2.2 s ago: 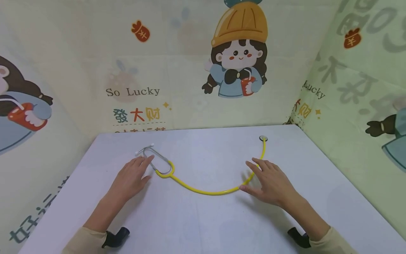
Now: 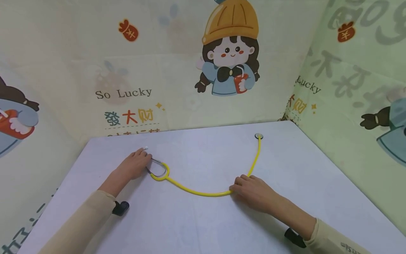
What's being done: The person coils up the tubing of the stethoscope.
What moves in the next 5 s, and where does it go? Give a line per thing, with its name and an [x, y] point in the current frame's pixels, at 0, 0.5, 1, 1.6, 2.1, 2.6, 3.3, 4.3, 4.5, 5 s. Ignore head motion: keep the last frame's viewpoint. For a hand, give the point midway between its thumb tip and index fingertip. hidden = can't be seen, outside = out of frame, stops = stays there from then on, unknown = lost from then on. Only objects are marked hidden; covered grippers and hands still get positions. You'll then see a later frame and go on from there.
yellow stethoscope: [197, 193] [198, 193] [204, 182] [211, 174] [215, 175] [209, 179] [202, 181] [200, 164] [196, 159] [186, 154]
left hand: [145, 164] [141, 168] [140, 174] [150, 179] [159, 183] [162, 182] [178, 189] [182, 188] [182, 182] [178, 176]
right hand: [235, 197] [240, 193] [236, 194] [234, 198] [219, 182] [216, 187] [196, 179] unknown

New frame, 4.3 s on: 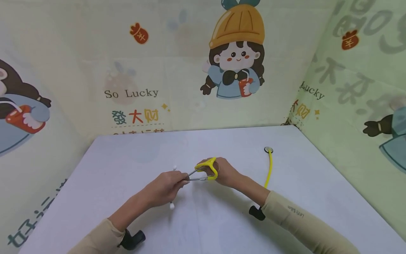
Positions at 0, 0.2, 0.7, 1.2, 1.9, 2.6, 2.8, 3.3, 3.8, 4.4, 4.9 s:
yellow stethoscope: [204, 164] [200, 159] [191, 154] [186, 155] [191, 174] [200, 179] [200, 176] [195, 161] [190, 155] [184, 158] [192, 168]
left hand: [187, 186] [187, 181] [182, 175] [174, 174] [178, 182] [185, 192] [186, 192] [183, 183] [179, 173] [172, 174] [178, 181]

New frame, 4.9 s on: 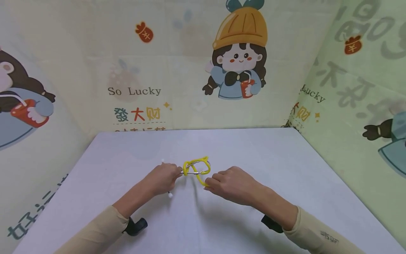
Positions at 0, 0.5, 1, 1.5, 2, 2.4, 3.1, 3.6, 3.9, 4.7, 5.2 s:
yellow stethoscope: [193, 166] [203, 183] [206, 187] [204, 174] [200, 161] [193, 157] [191, 163] [193, 167] [195, 174] [199, 186] [203, 194]
left hand: [179, 179] [185, 192] [190, 196] [192, 188] [188, 176] [183, 173] [179, 177] [181, 181] [180, 186] [182, 197] [185, 203]
right hand: [211, 190] [207, 179] [209, 169] [212, 167] [215, 174] [214, 182] [212, 193] [209, 194] [207, 194] [204, 186] [207, 185]

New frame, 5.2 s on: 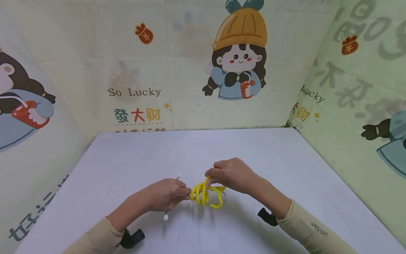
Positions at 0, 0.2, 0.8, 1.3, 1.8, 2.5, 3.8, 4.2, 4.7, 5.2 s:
yellow stethoscope: [204, 194] [206, 198] [207, 198] [207, 193] [204, 187] [201, 173] [201, 175] [204, 174] stops
left hand: [186, 204] [188, 205] [192, 208] [192, 205] [192, 199] [189, 186] [191, 187] stops
right hand: [207, 185] [208, 187] [209, 187] [212, 188] [221, 186] [212, 191] [206, 193] [208, 189] [207, 188] [212, 182]

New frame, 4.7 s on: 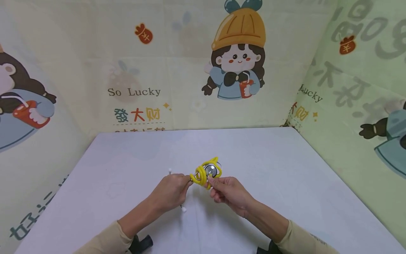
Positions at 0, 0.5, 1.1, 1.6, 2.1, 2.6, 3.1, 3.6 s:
left hand: [191, 187] [192, 187] [188, 187] [188, 188] [189, 181] [189, 177] [188, 181] [188, 183]
right hand: [206, 186] [211, 180] [219, 178] [217, 180] [219, 176] [218, 173] [217, 175] [216, 177]

